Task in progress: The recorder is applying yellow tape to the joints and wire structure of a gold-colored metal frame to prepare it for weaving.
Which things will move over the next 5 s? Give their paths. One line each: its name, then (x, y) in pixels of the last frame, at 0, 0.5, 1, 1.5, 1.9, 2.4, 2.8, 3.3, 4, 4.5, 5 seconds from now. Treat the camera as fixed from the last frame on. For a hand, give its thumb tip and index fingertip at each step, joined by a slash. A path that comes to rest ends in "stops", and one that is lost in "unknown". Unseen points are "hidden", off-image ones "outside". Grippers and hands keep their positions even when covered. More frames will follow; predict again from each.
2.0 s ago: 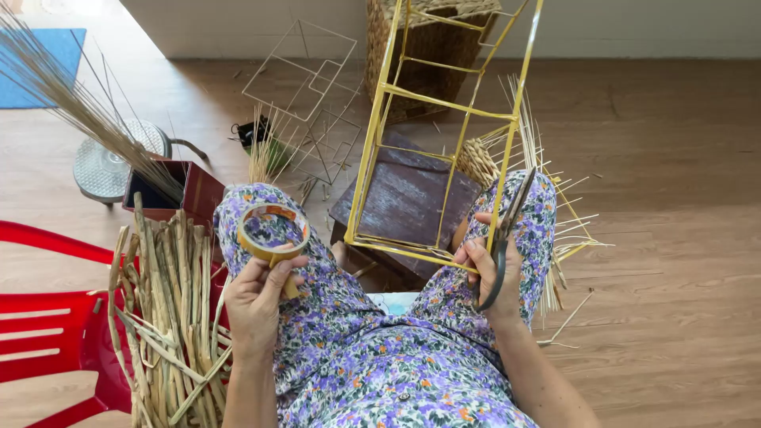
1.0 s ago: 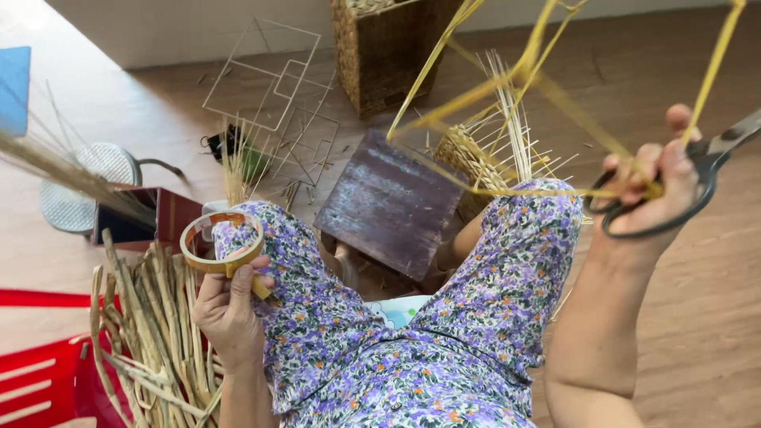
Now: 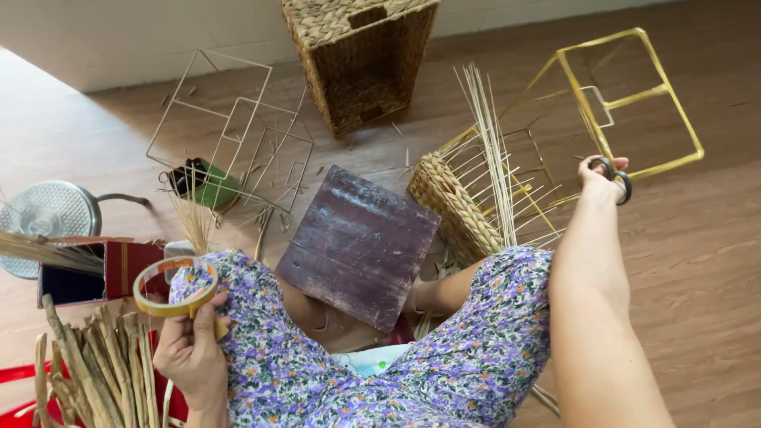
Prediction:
pale gold wire frame: (232, 133) (232, 133) (232, 133) (232, 133) (239, 137) (222, 46) (345, 230) (369, 275) (358, 296) (342, 313) (333, 315)
thin, nearly used-up yellow tape roll: (176, 285) (199, 272) (209, 266) (199, 283) (197, 287) (188, 286) (180, 304) (165, 344) (213, 394) outside outside
black-handled scissors: (609, 176) (614, 185) (460, 156) (284, 163) (276, 123) (363, 48) (516, 231) (527, 323) (499, 344) (473, 410) (443, 416)
left hand: (205, 302)/(203, 289) (227, 291)/(229, 281) (242, 284)/(239, 279) (231, 296)/(217, 283) (229, 300)/(215, 288) (221, 299)/(211, 285) (210, 316)/(217, 307) (185, 354)/(190, 340) outside/(253, 410) outside (256, 425)/(253, 390)
right hand: (622, 169)/(631, 164) (668, 175)/(661, 167) (439, 133)/(435, 145) (269, 165)/(276, 157) (258, 126)/(261, 117) (342, 53)/(323, 36) (478, 245)/(465, 228) (489, 333)/(482, 312) (455, 342)/(461, 318) outside/(410, 373) outside/(386, 409)

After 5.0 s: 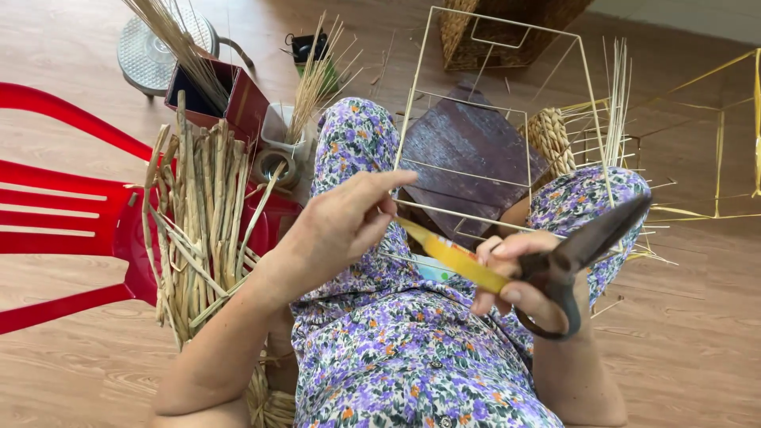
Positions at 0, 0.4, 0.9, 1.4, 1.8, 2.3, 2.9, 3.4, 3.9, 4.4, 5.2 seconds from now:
pale gold wire frame: (493, 149) (493, 149) (487, 152) (494, 149) (502, 150) (512, 143) (511, 151) (494, 145) (494, 176) (482, 138) (459, 177)
thin, nearly used-up yellow tape roll: (470, 266) (465, 242) (471, 240) (485, 237) (632, 286) (651, 268) (621, 254) (628, 254) (561, 205) (468, 181) (369, 211)
black-handled scissors: (568, 262) (567, 226) (574, 226) (590, 220) (749, 309) (744, 286) (705, 260) (674, 259) (637, 228) (525, 186) (390, 181)
left hand: (386, 217)/(410, 174) (368, 209)/(387, 158) (378, 203)/(387, 160) (393, 211)/(394, 184) (389, 196)/(388, 171) (387, 188)/(378, 150) (448, 217)/(479, 204) (607, 260)/(599, 248) (575, 270)/(553, 256) (429, 166)/(416, 167) (320, 208)/(319, 195)
right hand: (508, 287)/(507, 246) (509, 257)/(507, 220) (518, 259)/(514, 228) (534, 253)/(527, 214) (685, 308)/(691, 263) (672, 286)/(699, 254) (645, 264)/(665, 233) (623, 261)/(636, 236) (574, 247)/(598, 191) (470, 209)/(494, 165) (371, 230)/(378, 181)

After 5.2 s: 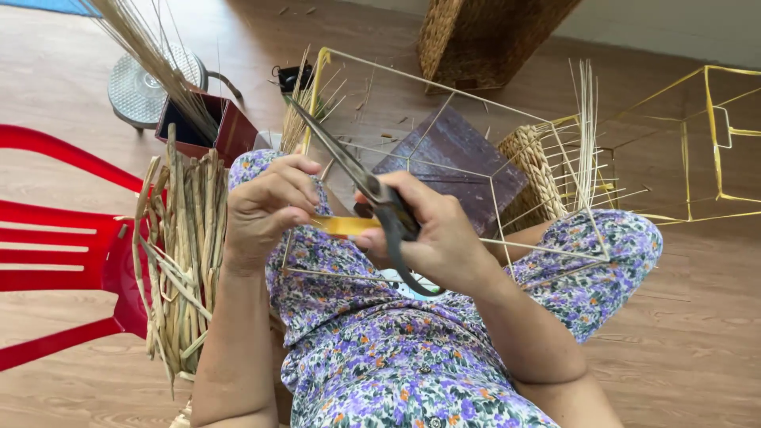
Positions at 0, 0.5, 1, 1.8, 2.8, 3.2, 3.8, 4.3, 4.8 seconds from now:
pale gold wire frame: (440, 190) (469, 214) (480, 200) stops
thin, nearly used-up yellow tape roll: (357, 226) (370, 212) (386, 230) (482, 233) (482, 214) (478, 221) (418, 253) (364, 256) (362, 254)
black-handled scissors: (375, 196) (393, 191) (422, 222) (525, 206) (540, 168) (534, 191) (429, 247) (463, 222) (441, 207)
left hand: (310, 226)/(309, 213) (327, 198)/(332, 191) (338, 209)/(339, 196) (334, 189)/(340, 184) (339, 175)/(340, 169) (352, 178)/(357, 165) (368, 195)/(382, 195) (353, 197)/(365, 202) (353, 197)/(365, 201)
right hand: (359, 244)/(363, 197) (376, 231)/(387, 181) (396, 274)/(397, 216) (494, 245)/(499, 198) (506, 207)/(510, 168) (502, 230)/(507, 186) (425, 288)/(423, 240) (463, 261)/(454, 225) (434, 236)/(434, 219)

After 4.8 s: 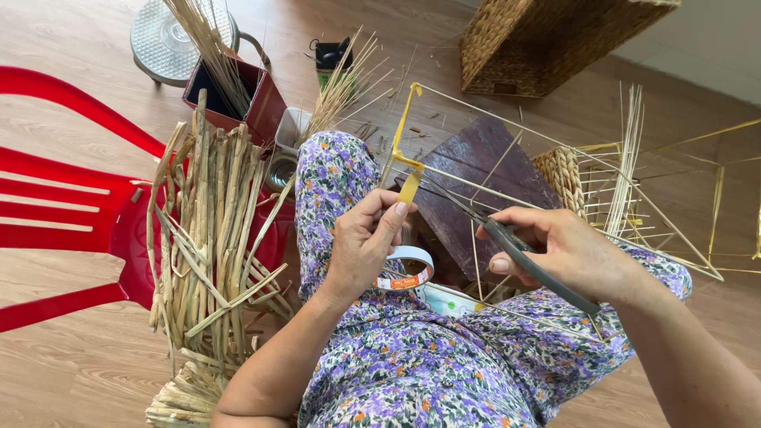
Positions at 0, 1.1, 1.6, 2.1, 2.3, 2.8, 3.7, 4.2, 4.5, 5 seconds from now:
thin, nearly used-up yellow tape roll: (402, 267) (296, 240) (243, 236) hidden hidden hidden hidden hidden hidden hidden
thick, full yellow tape roll: (281, 175) (281, 175) (281, 175) (281, 175) (281, 175) (281, 175) (293, 155) (273, 102) (314, 123) (466, 147)
black-handled scissors: (497, 233) (510, 257) (506, 259) (429, 253) (445, 198) (539, 115) (546, 79) (604, 265) (651, 354) (552, 177)
left hand: (402, 206)/(412, 211) (241, 181)/(256, 183) (203, 197)/(212, 194) (311, 200)/(311, 197) (318, 197)/(314, 193) (308, 197)/(299, 182) (309, 174)/(313, 174) (245, 137)/(249, 124) (250, 151)/(247, 131) (330, 219)/(336, 188)
right hand: (488, 265)/(483, 241) (529, 295)/(516, 246) (577, 304)/(551, 249) (531, 294)/(515, 247) (554, 273)/(535, 235) (584, 252)/(561, 209) (567, 229)/(542, 199) (580, 332)/(569, 274) (613, 396)/(607, 345) (529, 202)/(532, 182)

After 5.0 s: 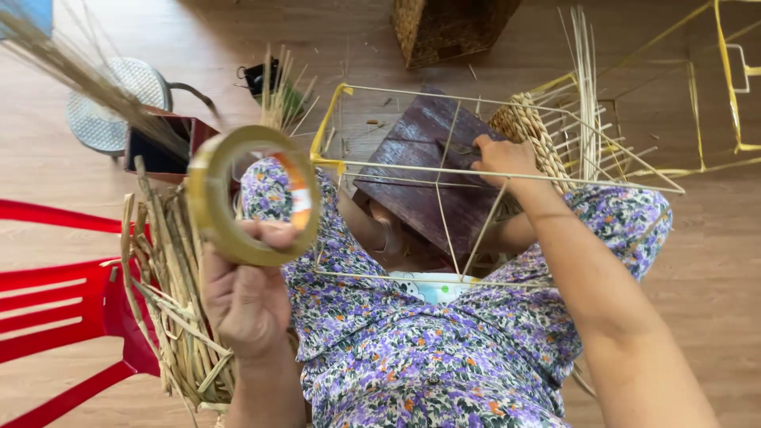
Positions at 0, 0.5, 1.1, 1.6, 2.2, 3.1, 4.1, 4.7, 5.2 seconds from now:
thick, full yellow tape roll: (253, 196) (283, 212) (208, 288) (300, 302) (382, 366) (350, 383) (363, 358) (395, 314) (371, 334)
black-handled scissors: (470, 151) (449, 157) stops
left hand: (244, 268)/(244, 235) (368, 268)/(376, 237) (276, 246)/(296, 213) (292, 239)/(317, 216) (339, 264)/(368, 281) (401, 291)/(385, 283) (404, 288)/(390, 283) (406, 303)/(380, 278) (411, 293)/(393, 286)
right hand: (484, 170)/(482, 150) (473, 170)/(461, 147) (479, 172)/(474, 157) (500, 221)/(498, 203) (446, 293)/(451, 260) (419, 305)/(444, 280) (422, 302)/(446, 281) (429, 304)/(451, 277) (425, 299)/(444, 274)

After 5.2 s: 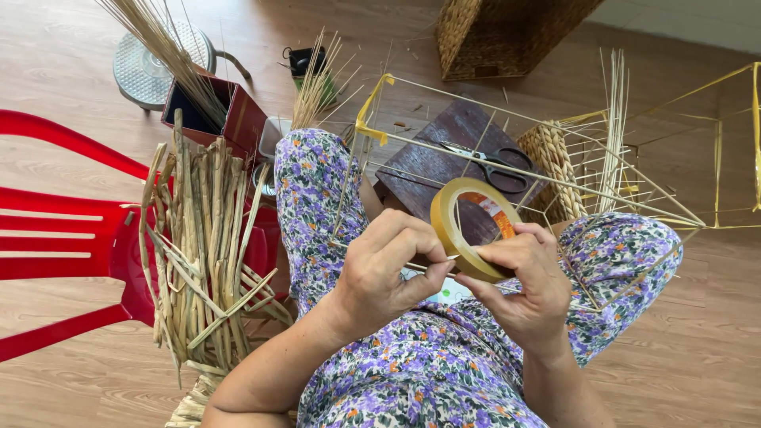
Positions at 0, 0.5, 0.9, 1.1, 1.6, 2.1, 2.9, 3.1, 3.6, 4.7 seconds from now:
pale gold wire frame: (499, 193) (499, 193) (481, 200) (481, 198) (487, 201) (492, 194) (511, 207) (519, 202) (522, 196) (521, 214)
thick, full yellow tape roll: (478, 229) (500, 222) (473, 193) (477, 192) (473, 195) outside (735, 261) (737, 258) (728, 248) outside
left hand: (449, 263)/(434, 252) (366, 154)/(355, 152) (352, 148)/(349, 139) (352, 151)/(354, 139) (381, 168)/(382, 154) (354, 155)/(362, 147) (359, 145)/(365, 132) (378, 135)/(386, 117) (518, 175)/(528, 168) outside/(736, 271)
right hand: (454, 278)/(479, 255) (541, 241)/(522, 223) (512, 199)/(498, 193) (515, 198)/(502, 190) (514, 195)/(497, 192) outside (732, 248)/(734, 237) (734, 242)/(736, 232) (717, 230)/(721, 220) outside

